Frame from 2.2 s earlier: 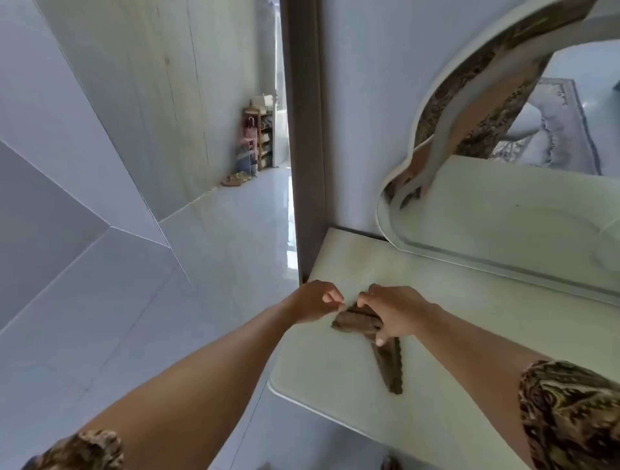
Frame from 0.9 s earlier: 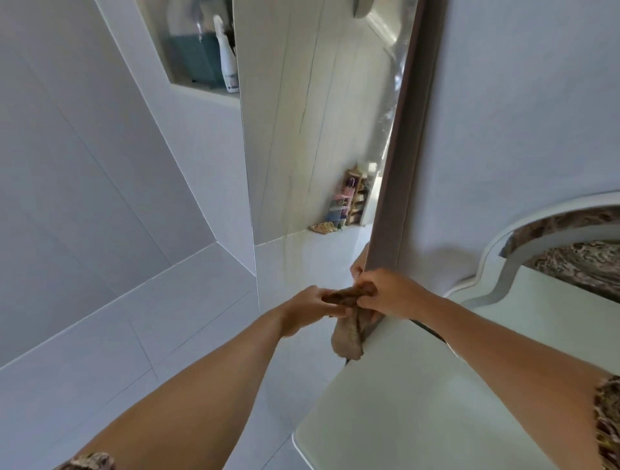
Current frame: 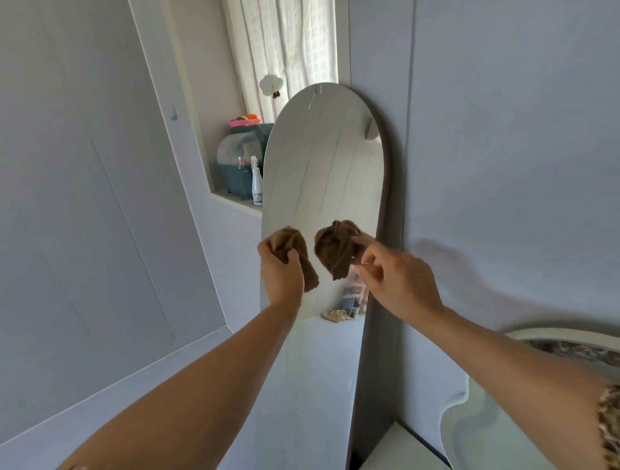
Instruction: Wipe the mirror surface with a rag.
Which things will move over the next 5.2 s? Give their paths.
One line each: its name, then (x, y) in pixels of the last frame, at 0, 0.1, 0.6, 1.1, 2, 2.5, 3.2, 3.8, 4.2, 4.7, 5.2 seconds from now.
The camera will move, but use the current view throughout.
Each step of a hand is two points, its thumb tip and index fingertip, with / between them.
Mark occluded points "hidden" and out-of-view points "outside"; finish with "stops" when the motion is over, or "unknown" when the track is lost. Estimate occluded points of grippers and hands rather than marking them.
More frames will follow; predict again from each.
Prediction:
brown rag: (294, 252) (291, 212) (318, 147) (348, 132) (271, 178) (282, 221) (270, 243) (265, 278) (298, 308) (324, 342) (277, 351)
left hand: (289, 248)/(275, 234) (288, 212)/(273, 196) (328, 159)/(329, 132) (356, 158)/(372, 135) (275, 169)/(267, 157) (291, 218)/(281, 200) (275, 243)/(266, 232) (270, 278)/(259, 268) (309, 318)/(302, 295) (333, 361)/(337, 334) (274, 349)/(263, 339)
right hand: (355, 265)/(365, 259) (360, 244)/(374, 237) (380, 190)/(385, 201) (375, 190)/(384, 196) (376, 191)/(382, 199) (370, 251)/(369, 256) (368, 276)/(362, 280) (364, 315)/(357, 321) (360, 339)/(356, 335) (357, 374)/(347, 376) (353, 399)/(348, 396)

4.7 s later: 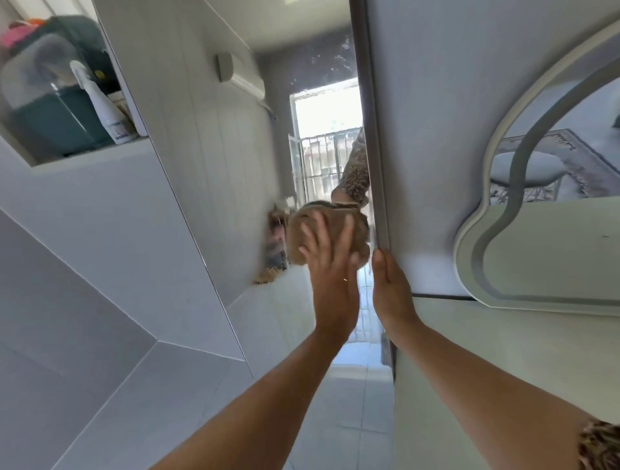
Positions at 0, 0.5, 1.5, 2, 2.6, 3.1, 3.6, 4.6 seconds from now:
brown rag: (326, 233) (256, 302) (270, 346) (318, 378) (344, 375) (348, 353) (347, 311) (349, 367)
left hand: (349, 247)/(338, 214) (252, 300)/(230, 299) (254, 342)/(249, 340) (287, 364)/(299, 356) (318, 357)/(333, 354) (359, 375)/(366, 345) (372, 335)/(364, 302) (371, 386)/(366, 359)
right hand: (378, 251)/(366, 263) (382, 284)/(371, 289) (384, 320)/(371, 321) (387, 336)/(382, 328) (390, 377)/(390, 341) (382, 402)/(389, 360) (379, 409)/(392, 366) (369, 420)/(377, 384)

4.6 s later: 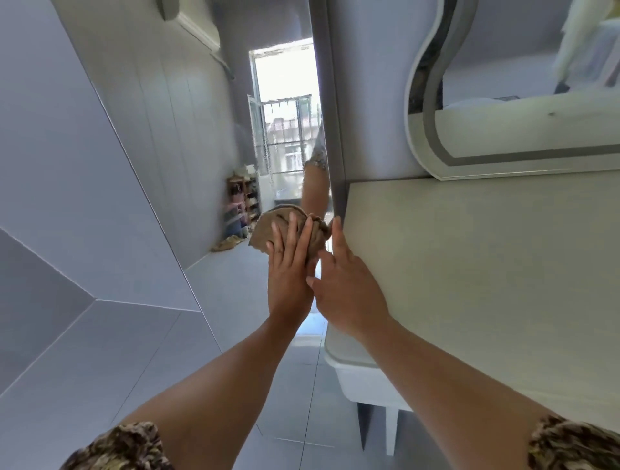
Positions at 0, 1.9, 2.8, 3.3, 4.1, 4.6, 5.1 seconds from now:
brown rag: (288, 231) (290, 317) (279, 351) (257, 301) (283, 377) (303, 361) (281, 392)
left hand: (313, 252)/(307, 219) (307, 316)/(293, 291) (301, 355)/(286, 336) (276, 298)/(254, 281) (288, 365)/(266, 361) (324, 364)/(317, 343) (289, 384)/(275, 371)
right hand: (307, 275)/(318, 242) (345, 416)/(321, 377) (335, 386)/(330, 361) (344, 384)/(330, 363) (341, 403)/(333, 376) (337, 400)/(339, 373) (336, 414)/(338, 385)

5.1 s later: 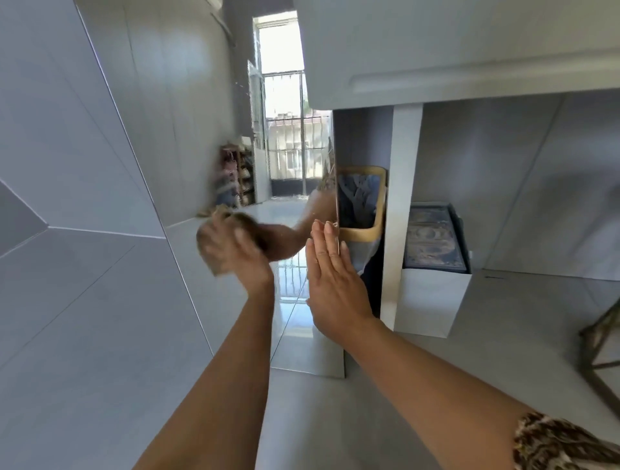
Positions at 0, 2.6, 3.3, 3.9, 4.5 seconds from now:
brown rag: (228, 242) (298, 236) (199, 155) hidden hidden
left hand: (239, 223)/(223, 219) (289, 233)/(305, 232) (199, 142)/(244, 121) unknown
right hand: (308, 282)/(314, 234) (330, 294)/(318, 239) (205, 163)/(207, 30) unknown

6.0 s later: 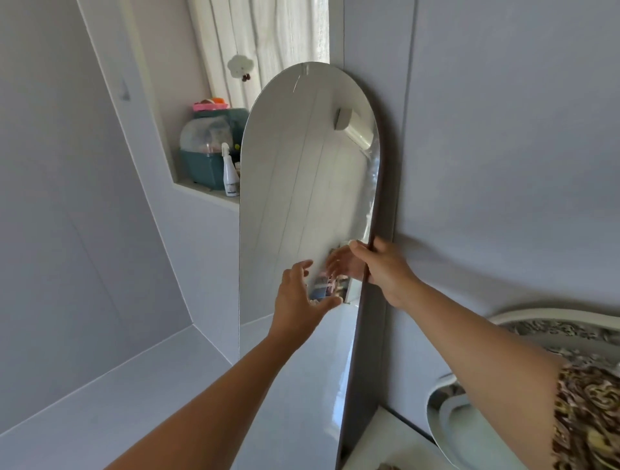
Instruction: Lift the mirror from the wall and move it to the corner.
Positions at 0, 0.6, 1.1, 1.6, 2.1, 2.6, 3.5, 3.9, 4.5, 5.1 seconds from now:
tall arched mirror with wooden back: (302, 252) (232, 272) (113, 288) outside outside (16, 272) (44, 265) (27, 272) outside outside
left hand: (341, 293)/(311, 259) (270, 302)/(234, 258) (58, 313)/(38, 310) outside outside outside outside outside outside outside
right hand: (349, 244)/(344, 252) (213, 241)/(227, 213) (155, 265)/(204, 247) (47, 292)/(127, 270) (55, 270)/(113, 257) (69, 244)/(109, 237) (94, 258)/(125, 252) (87, 265)/(123, 257) (57, 260)/(85, 252) (49, 224)/(72, 218)

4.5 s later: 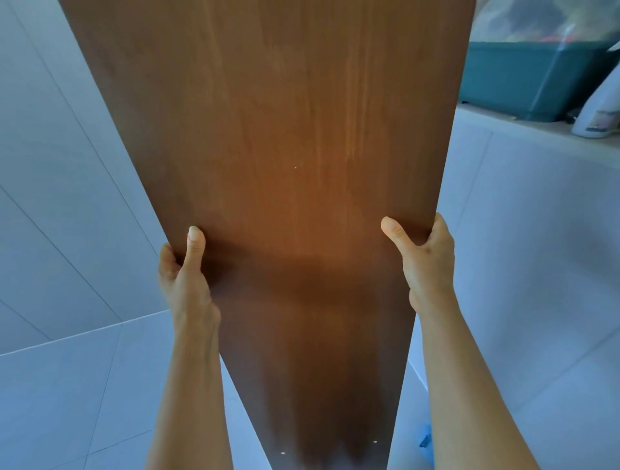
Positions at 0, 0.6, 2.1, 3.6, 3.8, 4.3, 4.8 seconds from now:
tall arched mirror with wooden back: (302, 204) (279, 134) (257, 90) (247, 95) (251, 96) (253, 87) (264, 76)
left hand: (194, 227)/(196, 250) (191, 148)/(192, 165) (213, 100)/(216, 110) (216, 113)/(219, 110) (224, 113)/(225, 114) (241, 112)/(237, 119) (255, 117)/(250, 122)
right hand: (385, 217)/(409, 207) (344, 146)/(363, 139) (291, 95)/(301, 93) (277, 103)/(286, 101) (278, 99)/(292, 103) (237, 85)/(255, 78) (229, 82)/(264, 70)

